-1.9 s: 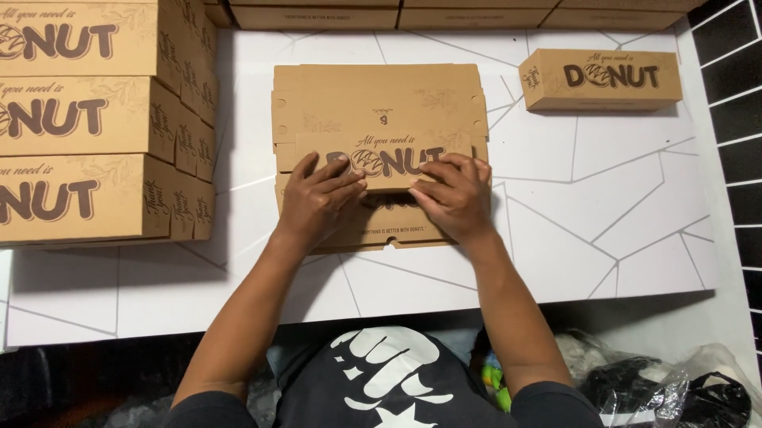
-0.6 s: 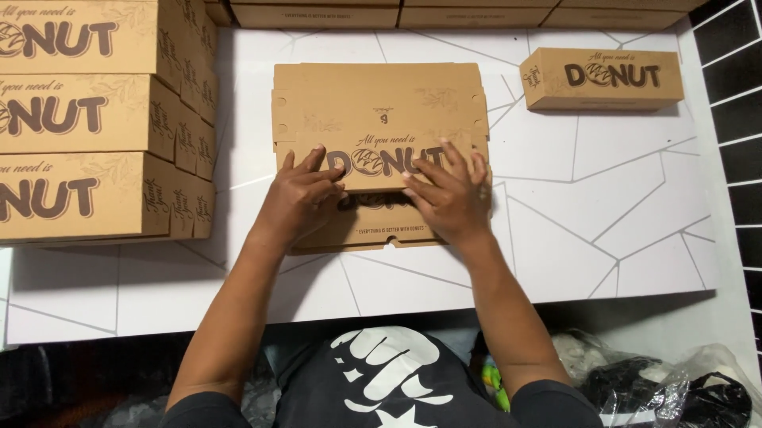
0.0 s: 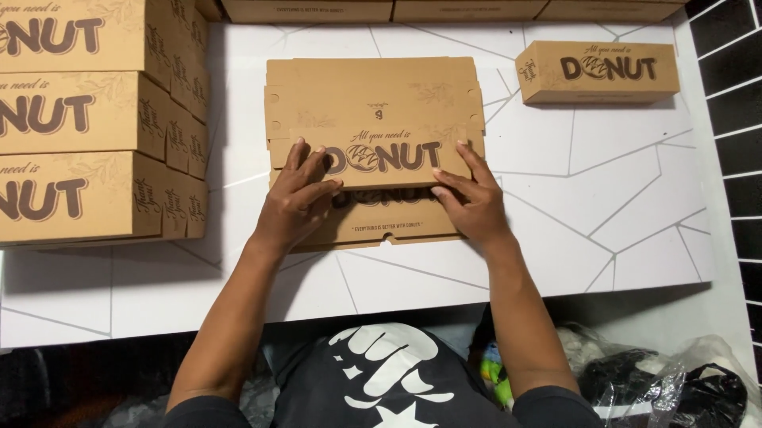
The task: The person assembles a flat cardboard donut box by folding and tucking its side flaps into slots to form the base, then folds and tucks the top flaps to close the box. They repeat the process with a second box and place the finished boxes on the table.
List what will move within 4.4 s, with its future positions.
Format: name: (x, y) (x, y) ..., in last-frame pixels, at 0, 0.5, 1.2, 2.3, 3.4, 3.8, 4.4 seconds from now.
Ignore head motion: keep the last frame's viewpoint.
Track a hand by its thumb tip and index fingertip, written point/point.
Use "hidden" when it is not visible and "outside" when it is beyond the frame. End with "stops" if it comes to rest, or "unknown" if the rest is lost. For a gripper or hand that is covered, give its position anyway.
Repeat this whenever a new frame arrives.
left hand: (332, 185)/(341, 181) (345, 185)/(352, 148) (368, 163)/(369, 166) (374, 160)/(375, 165) (309, 180)/(291, 135) (305, 178)/(305, 149) (324, 180)/(323, 172)
right hand: (435, 188)/(434, 172) (453, 173)/(455, 129) (413, 164)/(414, 160) (388, 164)/(389, 162) (478, 155)/(492, 126) (472, 165)/(474, 134) (455, 174)/(459, 166)

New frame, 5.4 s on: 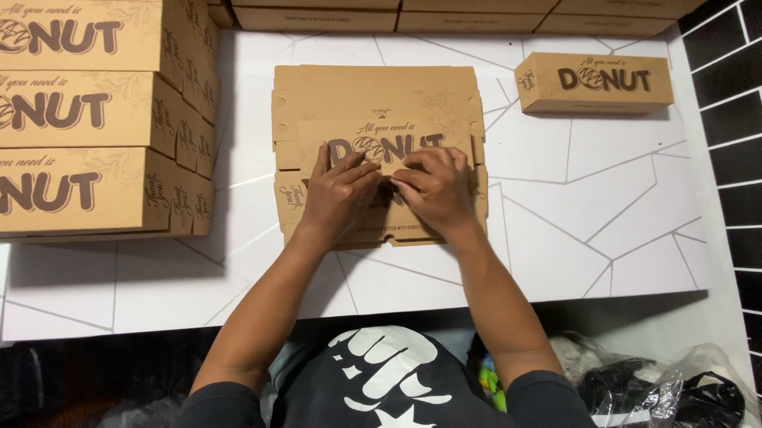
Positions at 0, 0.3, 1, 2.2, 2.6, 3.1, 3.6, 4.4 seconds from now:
left hand: (378, 175)/(380, 181) (344, 176)/(345, 178) (313, 145)/(299, 110) (339, 179)/(338, 180) (378, 172)/(378, 171) (384, 172)/(385, 175) (322, 170)/(323, 168) (327, 139)/(328, 135)
right hand: (396, 181)/(396, 178) (440, 172)/(442, 171) (464, 160)/(468, 119) (453, 173)/(453, 167) (386, 173)/(390, 173) (393, 174)/(397, 174) (464, 171)/(467, 166) (374, 142)/(371, 137)

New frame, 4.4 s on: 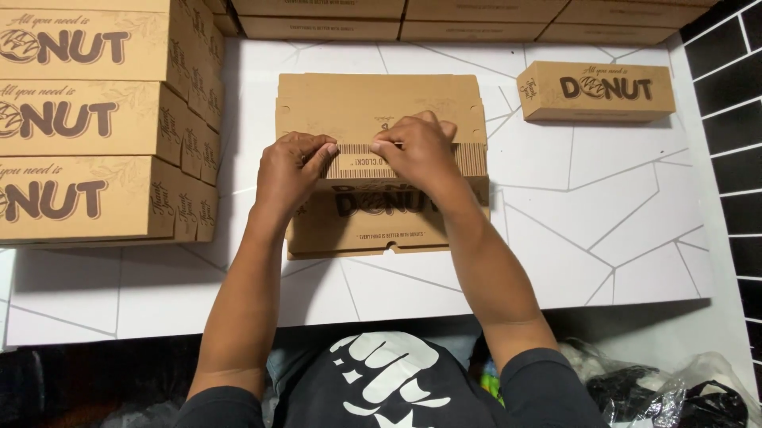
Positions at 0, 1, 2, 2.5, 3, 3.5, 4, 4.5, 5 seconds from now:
folded cardboard donut box: (392, 164) (397, 163) (393, 149) (391, 148) (397, 141) (426, 142) (597, 150) (609, 139) (607, 124)
folded cardboard donut box: (596, 92) (596, 92) (596, 92) (596, 92) (596, 92) (596, 92) (596, 92) (596, 92) (596, 73)
left hand: (331, 145)/(332, 141) (323, 180)/(295, 134) (337, 175)/(306, 134) (338, 180)/(320, 135) (333, 184)/(322, 150) (333, 184)/(329, 154) (354, 226)/(351, 187) (355, 259)/(351, 194) (355, 258)/(350, 193)
right hand: (377, 148)/(374, 143) (459, 186)/(505, 140) (458, 149)/(467, 150) (456, 156)/(463, 167) (456, 149)/(490, 130) (465, 147)/(490, 135) (643, 158)/(644, 161) (657, 140)/(658, 156) (655, 127)/(654, 147)

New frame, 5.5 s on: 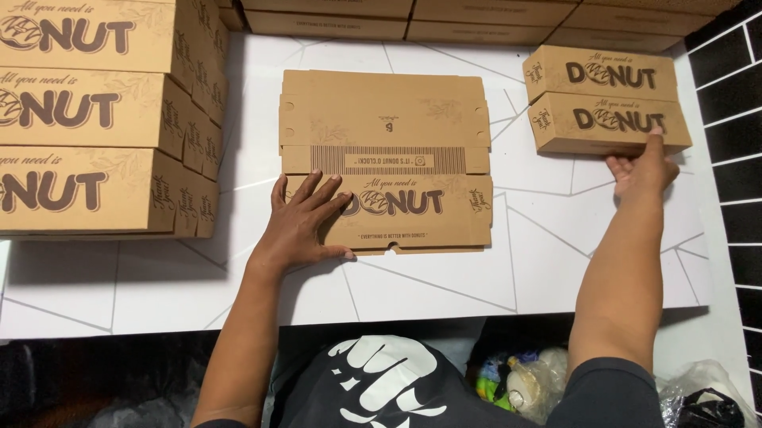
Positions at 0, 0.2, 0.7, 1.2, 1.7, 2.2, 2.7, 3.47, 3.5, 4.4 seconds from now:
flat cardboard donut box blank: (387, 160) (387, 160) (387, 160) (387, 160) (384, 159) (387, 157) (397, 91) (382, 159) (384, 164) (383, 166)
left hand: (353, 259)/(350, 192) (352, 257)/(350, 192) (350, 260)/(348, 195) (356, 252)/(349, 208) (343, 231)/(339, 219) (302, 213)/(310, 201) (291, 114)/(297, 107) (296, 99)/(265, 68) (299, 103)/(269, 74) (306, 108)/(283, 82)
right hand: (658, 126)/(656, 150) (659, 127)/(655, 150) (577, 166)/(603, 161) (468, 195)/(476, 181) (472, 229)/(466, 209) (476, 211)/(478, 192) (526, 123)/(532, 117) (479, 98)/(502, 70) (472, 102)/(494, 76) (462, 113)/(482, 88)

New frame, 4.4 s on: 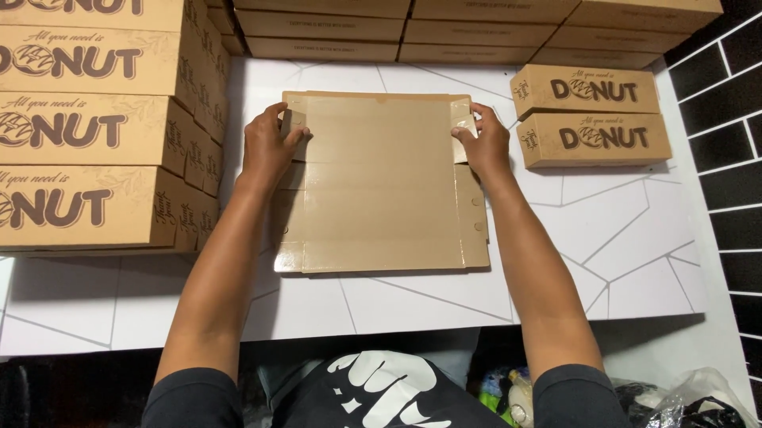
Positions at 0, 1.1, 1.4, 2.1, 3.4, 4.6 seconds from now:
left hand: (305, 128)/(283, 104) (355, 139)/(366, 132) (366, 149)/(379, 128) (349, 146)/(357, 118) (345, 147)/(371, 127) (323, 138)/(337, 118)
right hand: (455, 129)/(473, 106) (427, 140)/(412, 132) (398, 149)/(388, 126) (424, 142)/(426, 123) (403, 140)/(399, 123) (433, 145)/(427, 123)

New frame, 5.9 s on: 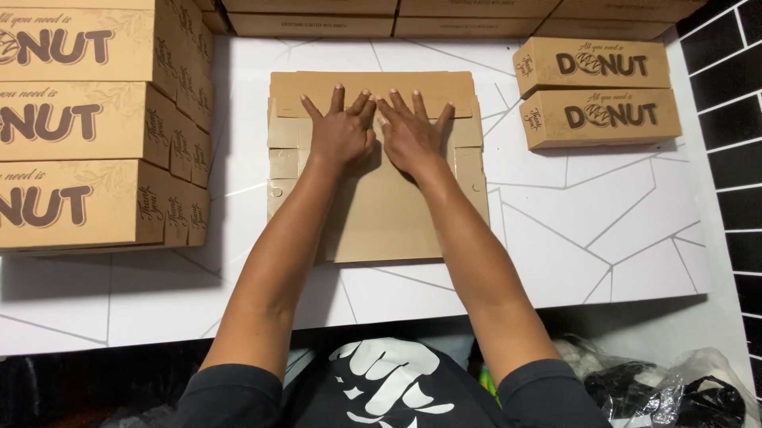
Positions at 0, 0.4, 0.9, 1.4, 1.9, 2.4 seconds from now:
left hand: (364, 131)/(374, 102) (316, 126)/(329, 102) (363, 135)/(374, 105) (311, 129)/(327, 108) (322, 110)/(312, 106) (306, 109)/(303, 111)
right hand: (384, 119)/(379, 103) (435, 120)/(430, 105) (381, 121)/(376, 103) (442, 124)/(437, 109) (440, 119)/(439, 108) (438, 119)/(435, 104)

